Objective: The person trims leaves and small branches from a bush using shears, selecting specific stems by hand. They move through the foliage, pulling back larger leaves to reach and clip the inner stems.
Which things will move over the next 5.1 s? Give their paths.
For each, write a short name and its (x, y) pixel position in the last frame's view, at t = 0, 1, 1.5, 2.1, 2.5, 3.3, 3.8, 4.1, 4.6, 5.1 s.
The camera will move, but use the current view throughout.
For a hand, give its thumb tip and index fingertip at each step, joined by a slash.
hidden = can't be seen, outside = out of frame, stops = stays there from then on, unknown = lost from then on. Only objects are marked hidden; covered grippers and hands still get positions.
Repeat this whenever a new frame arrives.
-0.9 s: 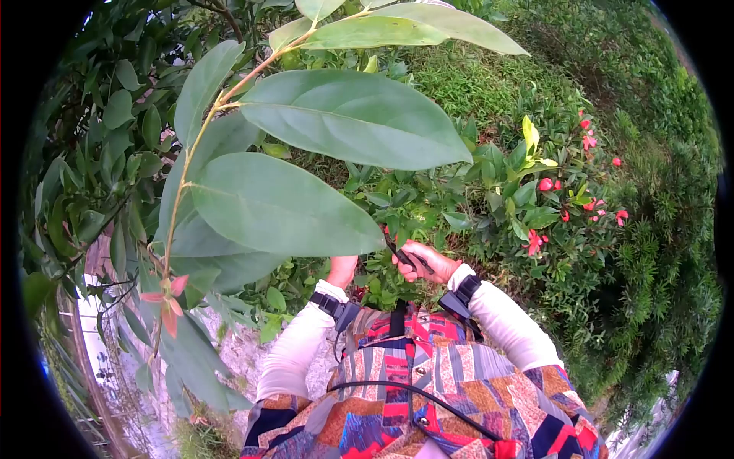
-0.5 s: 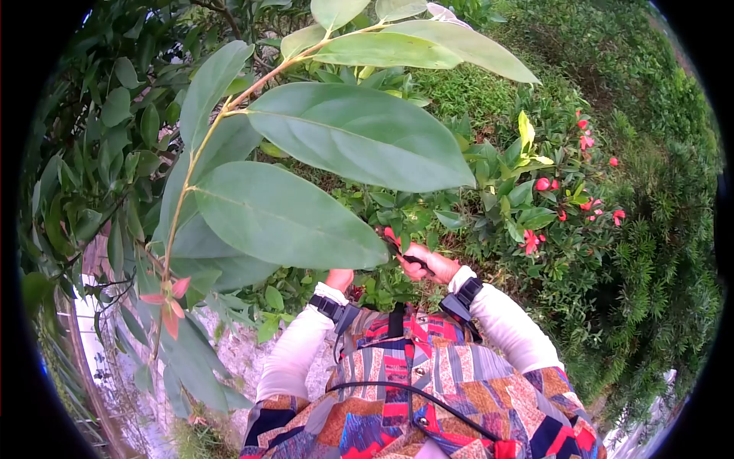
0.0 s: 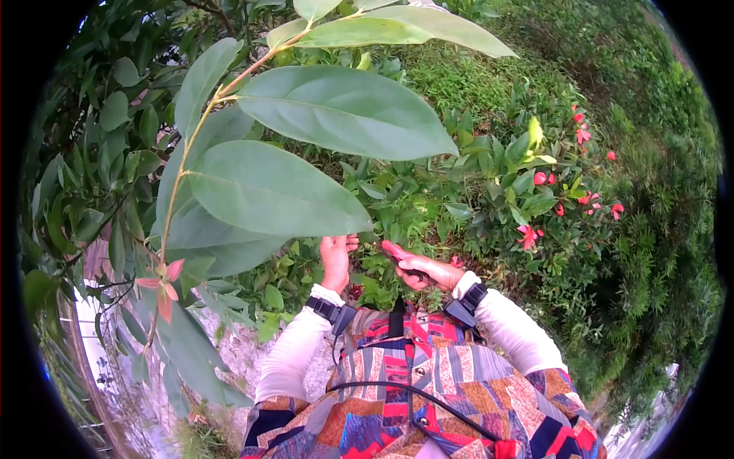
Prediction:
red and black pruning shears: (398, 256) (430, 218) (425, 228) (421, 224) (423, 247) (424, 246) (413, 231) (417, 241) (415, 240) (418, 228)
left hand: (342, 225)/(342, 222) (371, 219)/(374, 207) (379, 205)/(382, 188) (382, 208)/(383, 195) (379, 219)/(377, 205) (390, 224)/(389, 212) (398, 214)/(379, 204) (385, 210)/(376, 214) (380, 213)/(379, 219) (376, 219)/(372, 213)
right hand: (401, 260)/(388, 257) (438, 215)/(424, 233) (428, 218)/(416, 233) (422, 231)/(416, 238) (420, 232)/(411, 245) (418, 232)/(418, 244) (415, 239)/(412, 244) (411, 248)/(409, 232) (410, 239)/(415, 251) (422, 238)/(415, 234)

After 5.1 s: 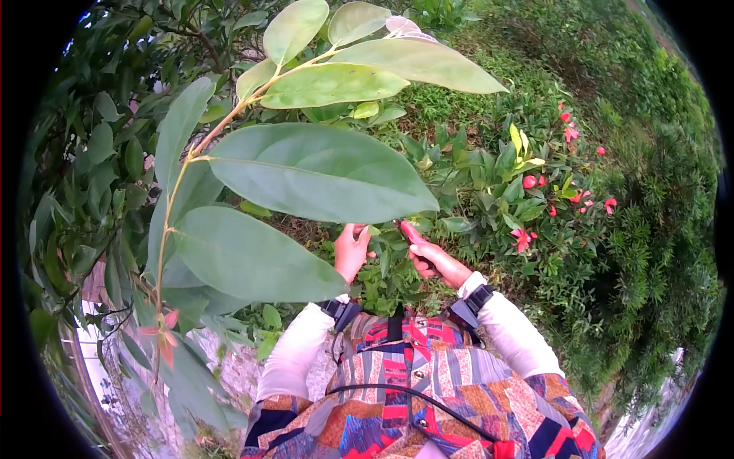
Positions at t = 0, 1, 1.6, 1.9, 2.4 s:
red and black pruning shears: (409, 234) (403, 249) (397, 285) (363, 268) (349, 270)
long branch with large oval leaves: (227, 166) (275, 191) (295, 218) (302, 225) (311, 240)
left hand: (367, 226)/(362, 221) (185, 250)/(195, 216) (310, 231)/(311, 223) (318, 249)/(317, 238) (328, 262)/(332, 254)
right hand: (413, 244)/(406, 240) (412, 264)/(400, 241) (415, 309)/(416, 292) (395, 295)/(401, 263) (378, 283)/(391, 259)

